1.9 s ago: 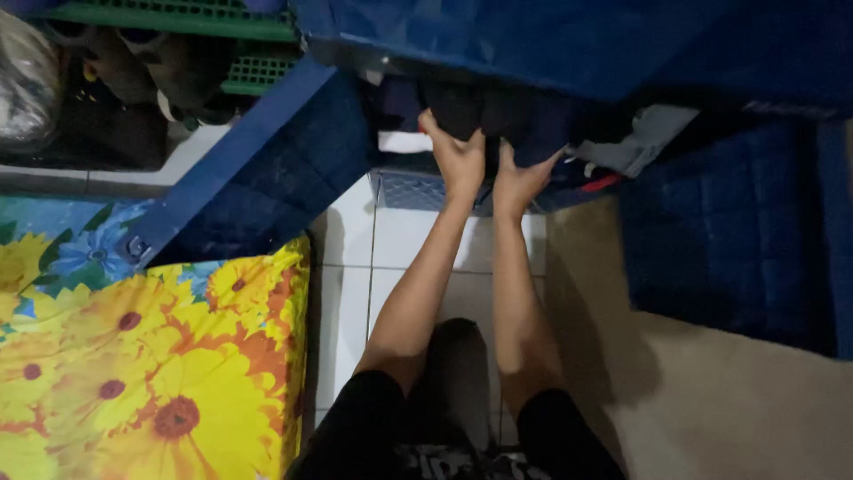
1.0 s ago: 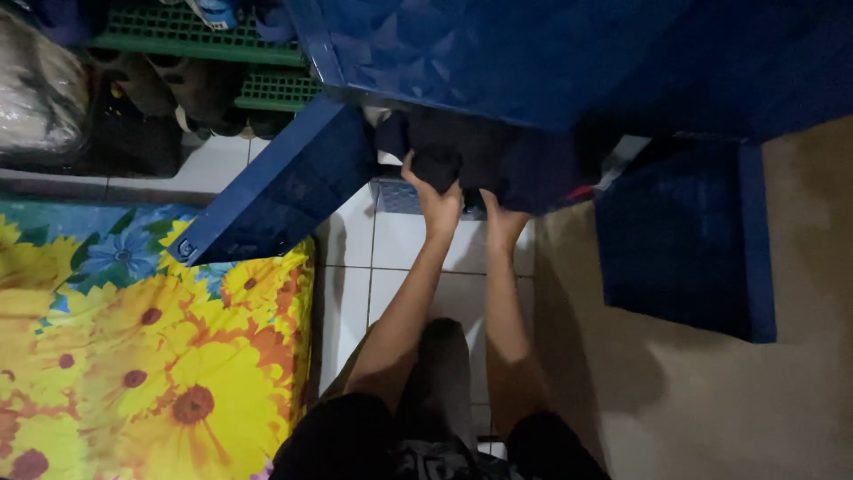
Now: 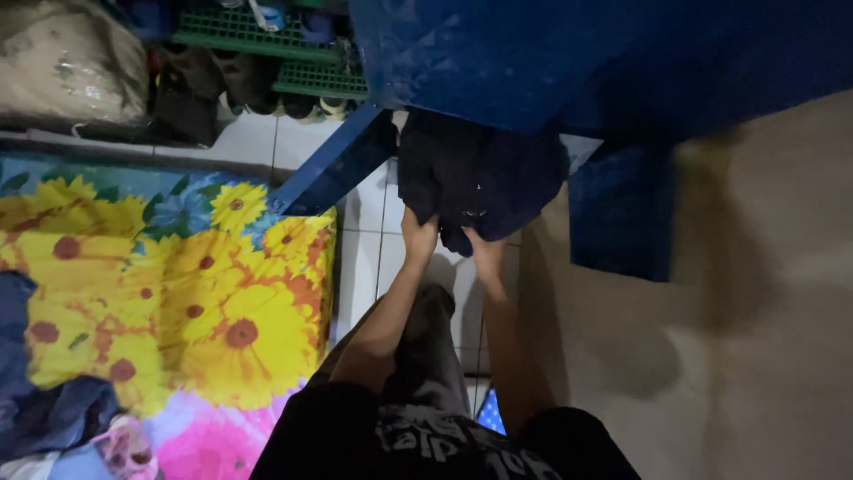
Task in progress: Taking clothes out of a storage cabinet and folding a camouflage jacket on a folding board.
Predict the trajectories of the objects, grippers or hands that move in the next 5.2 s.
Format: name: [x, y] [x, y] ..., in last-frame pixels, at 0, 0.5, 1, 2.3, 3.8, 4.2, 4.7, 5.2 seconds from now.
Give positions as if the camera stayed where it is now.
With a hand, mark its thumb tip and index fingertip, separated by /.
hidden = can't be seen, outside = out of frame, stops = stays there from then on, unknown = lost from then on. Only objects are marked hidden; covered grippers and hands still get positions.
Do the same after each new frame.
bundle of black, navy and red clothes: [473, 173] [445, 210] [381, 274] [214, 425] [243, 388] stops
left hand: [434, 215]/[420, 190] [407, 268]/[386, 245] [346, 365]/[320, 350] outside [406, 323]/[383, 307] [424, 278]/[410, 268] [440, 258]/[439, 242] [434, 260]/[437, 248]
right hand: [465, 223]/[482, 211] [437, 283]/[446, 263] [388, 367]/[399, 325] outside [452, 331]/[449, 324] [438, 289]/[441, 284] [435, 267]/[440, 259] [440, 272]/[435, 269]

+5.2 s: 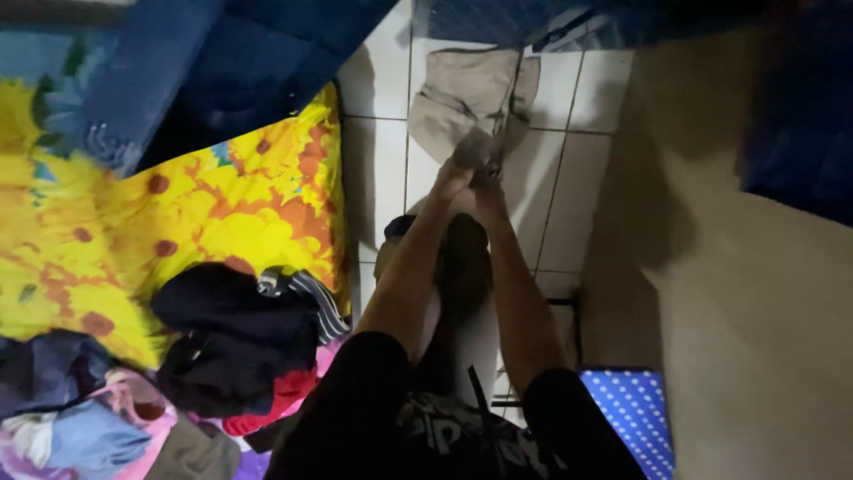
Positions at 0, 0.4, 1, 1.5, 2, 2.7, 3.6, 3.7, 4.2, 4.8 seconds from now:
beige garment: [469, 107] [449, 158] [412, 250] [255, 396] [210, 398] [211, 373] stops
left hand: [479, 164]/[485, 145] [458, 201]/[462, 166] [436, 335]/[411, 324] outside outside [415, 369]/[380, 325] [535, 33]/[512, 23] [527, 15]/[514, 12] outside outside
right hand: [484, 175]/[478, 170] [480, 184]/[470, 178] [456, 338]/[430, 299] outside outside/[188, 470] [490, 376]/[518, 319] [595, 51]/[603, 32] [589, 32]/[593, 18] outside outside

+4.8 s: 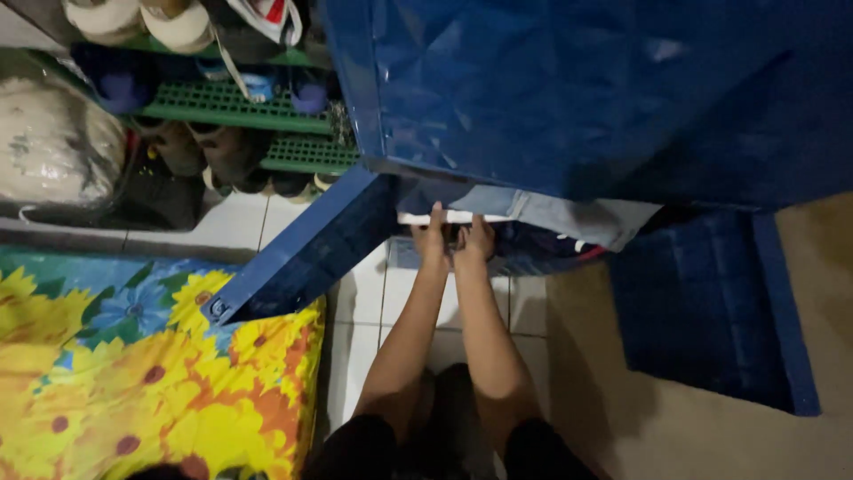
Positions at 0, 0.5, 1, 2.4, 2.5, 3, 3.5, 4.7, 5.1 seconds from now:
stack of folded blue and white clothes: [453, 200] [455, 192] [464, 202] [468, 224] [471, 227] [467, 248] [468, 249] [425, 371] [365, 416]
left hand: [437, 204]/[426, 204] [436, 203]/[429, 201] [441, 217]/[434, 212] [446, 230]/[436, 226] [448, 236]/[437, 232] [447, 290]/[438, 286] [439, 277]/[429, 271] outside/[362, 455] outside
right hand: [479, 210]/[477, 212] [476, 208]/[478, 212] [489, 222]/[493, 215] [500, 231]/[500, 234] [501, 238]/[500, 243] [487, 306]/[494, 286] [510, 271]/[504, 270] [477, 446]/[481, 448] outside

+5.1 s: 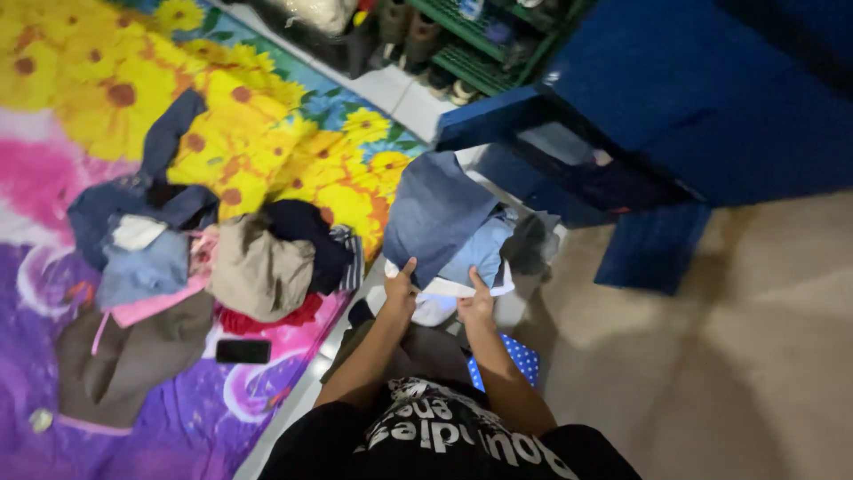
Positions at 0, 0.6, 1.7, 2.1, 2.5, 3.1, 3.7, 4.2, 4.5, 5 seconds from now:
stack of folded blue and white clothes: [446, 224] [341, 179] [293, 214] [273, 195] stops
light grey denim shorts: [530, 240] [530, 240] [530, 240] [530, 240] [530, 240] [530, 240] [530, 227] [534, 230] [532, 228] [527, 217]
left hand: [416, 257]/[403, 248] [289, 256]/[273, 248] [283, 279]/[274, 283] [357, 257]/[360, 254] [430, 243]/[423, 236] [502, 233]/[508, 227] [508, 231]/[501, 223] [520, 227]/[508, 221] [528, 227]/[516, 222] [522, 223]/[524, 209]
right hand: [472, 265]/[475, 265] [364, 236]/[366, 230] [332, 281]/[337, 272] [406, 282]/[409, 276] [474, 285]/[473, 281] [502, 278]/[501, 274] [494, 242]/[510, 246] [510, 246]/[511, 249] [522, 239]/[521, 244] [530, 231]/[530, 233]

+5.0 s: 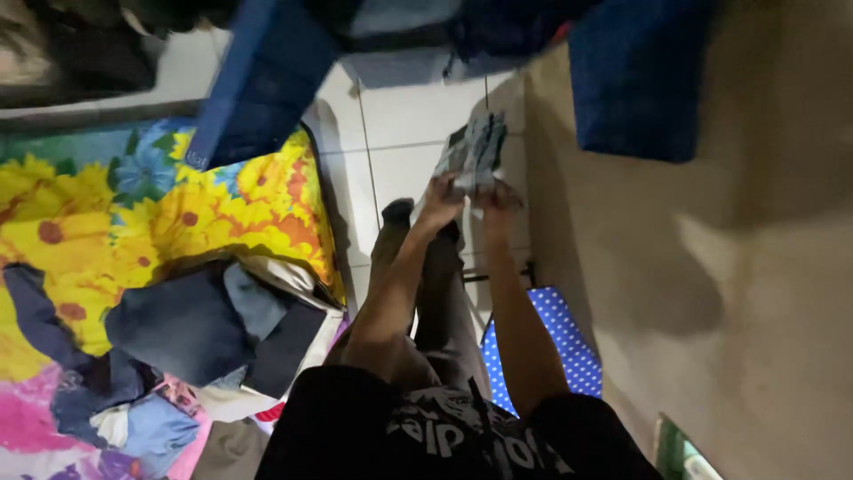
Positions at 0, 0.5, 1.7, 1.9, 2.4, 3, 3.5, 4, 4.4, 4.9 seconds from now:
light grey denim shorts: [473, 153] [417, 225] [204, 406] [187, 422] stops
bundle of navy, purple and black clothes: [507, 29] [507, 29] [507, 29] [507, 29] [507, 29] [507, 29] [507, 29] outside [502, 9] [494, 25]
left hand: [466, 192]/[457, 169] [398, 318]/[381, 297] outside [186, 461]/[166, 452] [253, 387]/[227, 369] [373, 234]/[351, 208] [458, 50]/[428, 23] outside outside [460, 17]/outside
right hand: [484, 191]/[487, 192] [430, 284]/[444, 261] [192, 452]/[184, 421] [228, 430]/[226, 401] [293, 384]/[296, 362] [438, 210]/[437, 198] [478, 62]/[503, 40] [488, 12]/outside outside [484, 53]/[533, 30]

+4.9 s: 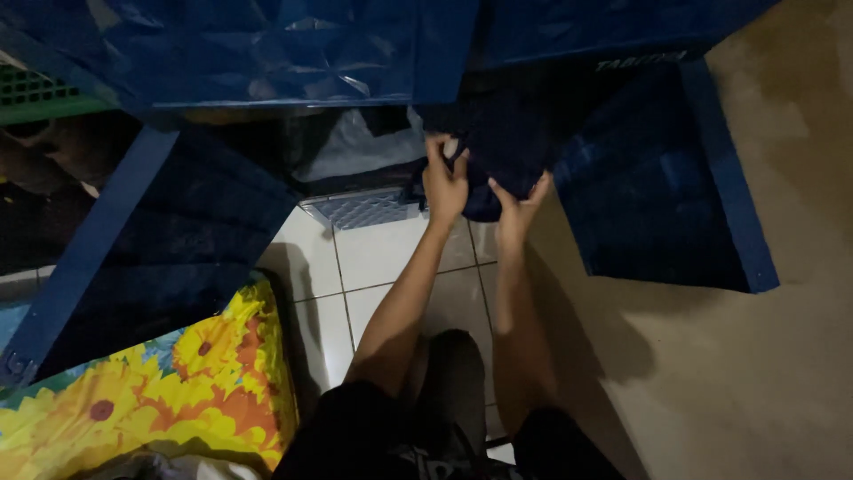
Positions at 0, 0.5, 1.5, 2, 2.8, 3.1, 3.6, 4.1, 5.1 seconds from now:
bundle of navy, purple and black clothes: [496, 157] [491, 165] [493, 167] [494, 198] [476, 258] [451, 344] outside outside outside
left hand: [465, 152]/[448, 138] [467, 155]/[436, 131] [456, 170]/[442, 139] [449, 222]/[438, 186] [455, 305]/[432, 283] [443, 384]/[417, 363] outside outside outside
right hand: [490, 180]/[536, 157] [516, 179]/[556, 170] [506, 187]/[528, 172] [504, 247]/[506, 238] [503, 366]/[501, 348] [495, 452]/[503, 408] outside outside outside

